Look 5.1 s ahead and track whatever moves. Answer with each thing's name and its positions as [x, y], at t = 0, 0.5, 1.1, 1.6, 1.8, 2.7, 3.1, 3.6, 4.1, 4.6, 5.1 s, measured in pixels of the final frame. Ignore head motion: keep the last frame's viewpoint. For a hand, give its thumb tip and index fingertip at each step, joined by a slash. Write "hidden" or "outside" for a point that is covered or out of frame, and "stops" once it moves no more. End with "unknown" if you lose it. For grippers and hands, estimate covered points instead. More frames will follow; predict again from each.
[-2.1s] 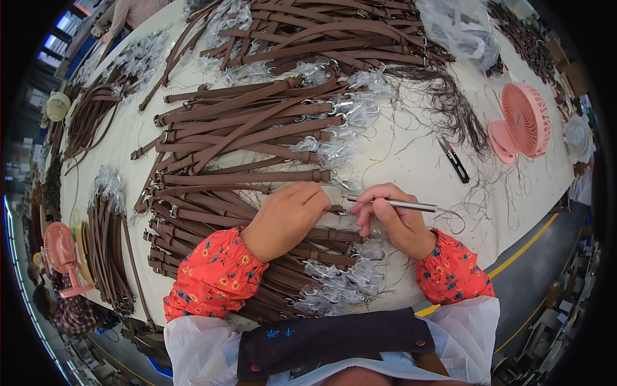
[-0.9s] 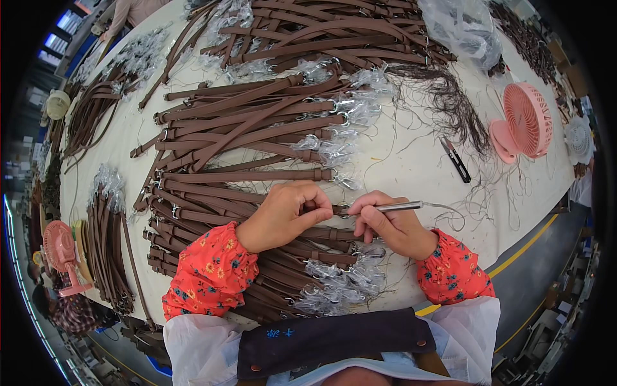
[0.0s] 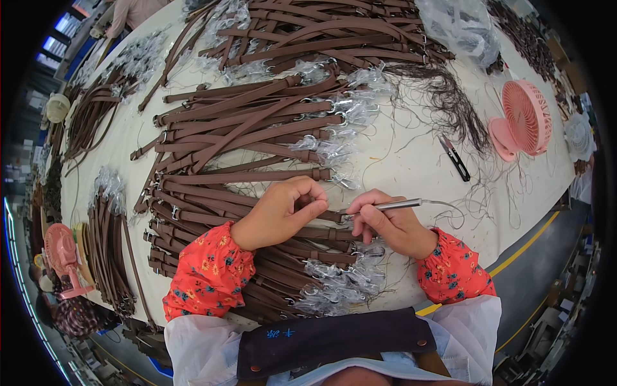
silver corded thread-burning pen: [384, 207] [382, 207] [398, 203] [395, 197] [393, 198] [381, 209] [381, 208] [395, 195] [384, 204] stops
brown leather strap with clasp: [246, 177] [246, 177] [245, 178] [252, 193] stops
left hand: [322, 207]/[320, 205] [325, 216]/[321, 213] [317, 196]/[322, 180] [330, 217]/[338, 207] [329, 212]/[328, 207] [325, 205]/[320, 200] [323, 207]/[322, 202] [330, 213]/[331, 206] [322, 206]/[319, 201] [323, 209]/[319, 205] [317, 206]/[316, 193]
right hand: [364, 209]/[349, 212] [363, 209]/[348, 212] [380, 202]/[362, 201] [378, 197]/[361, 193] [377, 197]/[360, 197] [363, 213]/[347, 214] [362, 212]/[347, 215] [382, 194]/[361, 195] [366, 206]/[349, 210] [365, 206]/[348, 210] [371, 202]/[353, 204]

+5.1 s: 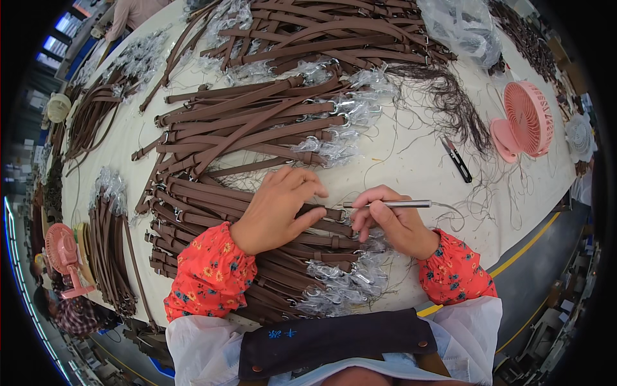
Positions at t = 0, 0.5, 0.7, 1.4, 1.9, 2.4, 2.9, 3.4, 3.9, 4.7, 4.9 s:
silver corded thread-burning pen: [388, 204] [396, 198] [401, 197] [385, 206] [385, 206] [385, 207] [384, 207] [383, 207] [375, 224] [386, 213] [388, 205]
brown leather strap with clasp: [253, 209] [253, 209] [253, 209] [253, 209] [253, 209] [253, 209] [253, 209] [253, 209] [247, 229] hidden hidden
brown leather strap with clasp: [251, 197] [253, 197] [252, 197] [250, 196] [250, 196] [252, 197] [253, 196] [253, 197] [242, 215] [253, 212] [253, 212]
brown leather strap with clasp: [249, 167] [249, 167] [249, 167] [249, 167] [249, 167] [249, 167] [249, 167] [249, 167] [249, 167] [245, 175] [245, 196]
brown leather strap with clasp: [258, 148] [258, 148] [258, 148] [258, 148] [258, 148] [258, 148] [258, 148] [258, 148] [258, 148] [249, 150] [251, 159]
left hand: [319, 208]/[318, 194] [324, 223]/[321, 213] [331, 221]/[330, 211] [320, 212]/[319, 209] [318, 203]/[316, 199] [324, 217]/[322, 215] [324, 212]/[323, 205] [323, 212]/[322, 205] [310, 249]/[313, 245] [278, 179]/[276, 165] [311, 213]/[323, 196]
right hand: [373, 203]/[355, 205] [384, 199]/[364, 195] [390, 193]/[368, 193] [369, 208]/[351, 211] [368, 207]/[352, 211] [369, 209]/[351, 213] [367, 211]/[351, 213] [366, 209]/[351, 213] [355, 229]/[345, 221] [363, 214]/[353, 207] [370, 201]/[359, 193]

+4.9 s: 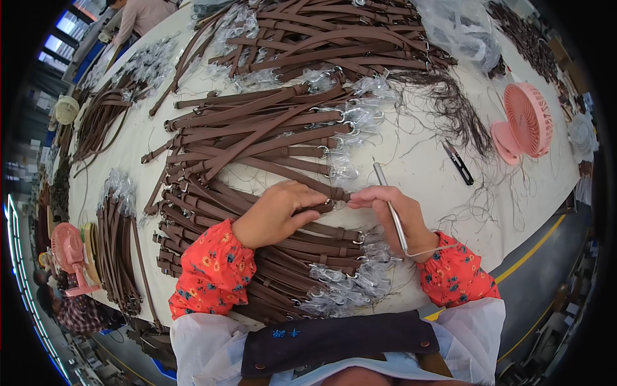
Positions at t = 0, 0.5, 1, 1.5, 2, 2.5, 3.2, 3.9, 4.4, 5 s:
silver corded thread-burning pen: [390, 207] [377, 217] [399, 205] [394, 201] [391, 202] [402, 196] [392, 204] [392, 204] [405, 203] [409, 192]
brown leather strap with clasp: [253, 198] [259, 194] [262, 196] [262, 196] [263, 195] [263, 195] [264, 195] [265, 195] [264, 187] [268, 187]
left hand: [316, 215]/[328, 199] [327, 214]/[335, 198] [337, 221]/[348, 213] [329, 211]/[329, 206] [331, 213]/[330, 209] [330, 213]/[335, 197] [334, 220]/[329, 214] [333, 212]/[329, 207] [328, 214]/[328, 207] [343, 222]/[350, 213]
right hand: [372, 203]/[362, 196] [362, 218]/[352, 206] [389, 201]/[369, 191] [378, 200]/[365, 206] [377, 200]/[362, 207] [389, 194]/[372, 197] [375, 205]/[361, 213] [377, 204]/[362, 210] [390, 202]/[373, 196] [399, 188]/[379, 183]

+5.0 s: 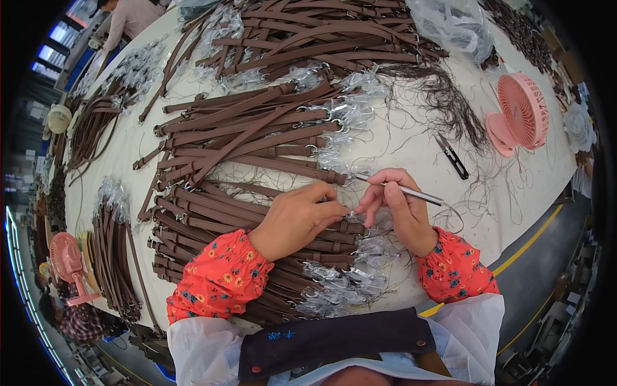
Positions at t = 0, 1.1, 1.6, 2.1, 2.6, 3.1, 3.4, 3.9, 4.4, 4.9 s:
silver corded thread-burning pen: [401, 189] [379, 205] [383, 204] [378, 206] [380, 205] [379, 205] [379, 206] [383, 205] [392, 197] [381, 206]
left hand: [335, 221]/[342, 212] [327, 211]/[323, 207] [322, 203]/[322, 198] [322, 203]/[322, 198] [318, 197]/[319, 190] [318, 199]/[320, 187] [319, 199]/[321, 187] [321, 202]/[324, 188] [331, 216]/[329, 210] [327, 207]/[323, 201]
right hand: [391, 185]/[370, 181] [363, 207]/[349, 211] [367, 204]/[351, 209] [362, 208]/[347, 212] [363, 207]/[349, 212] [362, 207]/[348, 212] [362, 208]/[349, 213] [368, 205]/[353, 208] [379, 196]/[361, 201] [363, 208]/[350, 214]

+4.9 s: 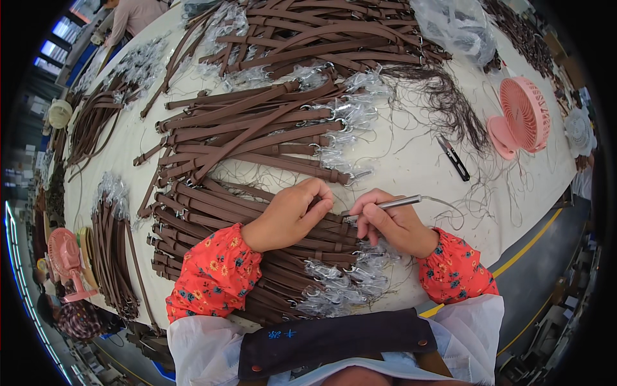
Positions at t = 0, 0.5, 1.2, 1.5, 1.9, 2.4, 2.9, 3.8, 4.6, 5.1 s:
silver corded thread-burning pen: [384, 206] [388, 201] [395, 193] [383, 197] [387, 201] [386, 204] [389, 201] [401, 197] [387, 199] [387, 198]
brown leather strap with clasp: [255, 192] [255, 192] [251, 205] hidden hidden hidden hidden hidden hidden hidden
brown leather strap with clasp: [256, 158] [256, 158] [257, 166] [254, 174] [256, 176] [256, 173] [257, 171] [258, 176] stops
left hand: [330, 206]/[326, 200] [330, 211]/[327, 204] [319, 239]/[322, 233] [324, 210]/[331, 194] [335, 211]/[345, 197] [325, 208]/[332, 192] [337, 211]/[345, 194] [332, 196]/[330, 191] [331, 198]/[326, 193] [329, 202]/[326, 196]

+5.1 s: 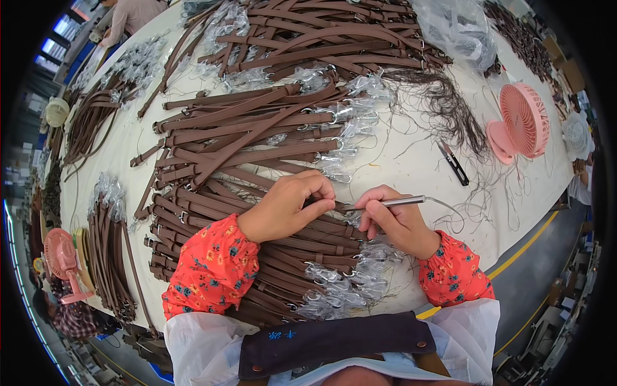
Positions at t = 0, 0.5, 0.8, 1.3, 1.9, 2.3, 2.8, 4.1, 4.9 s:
silver corded thread-burning pen: [387, 203] [388, 201] [389, 201] [399, 210] [394, 199] [390, 201] hidden [388, 199] [369, 230]
brown leather strap with clasp: [256, 179] [256, 179] [256, 179] [253, 190] [255, 186] [255, 183] [255, 184] [256, 185] [242, 210]
left hand: [329, 206]/[326, 200] [327, 212]/[322, 207] [326, 230]/[324, 220] [321, 210]/[319, 205] [330, 210]/[330, 201] [329, 204]/[327, 197] [330, 203]/[327, 197] [330, 199]/[331, 194] [313, 244]/[313, 239]
right hand: [370, 204]/[358, 207] [372, 201]/[360, 203] [374, 200]/[361, 201] [384, 209]/[371, 201] [382, 199]/[367, 199] [375, 200]/[361, 202] unknown

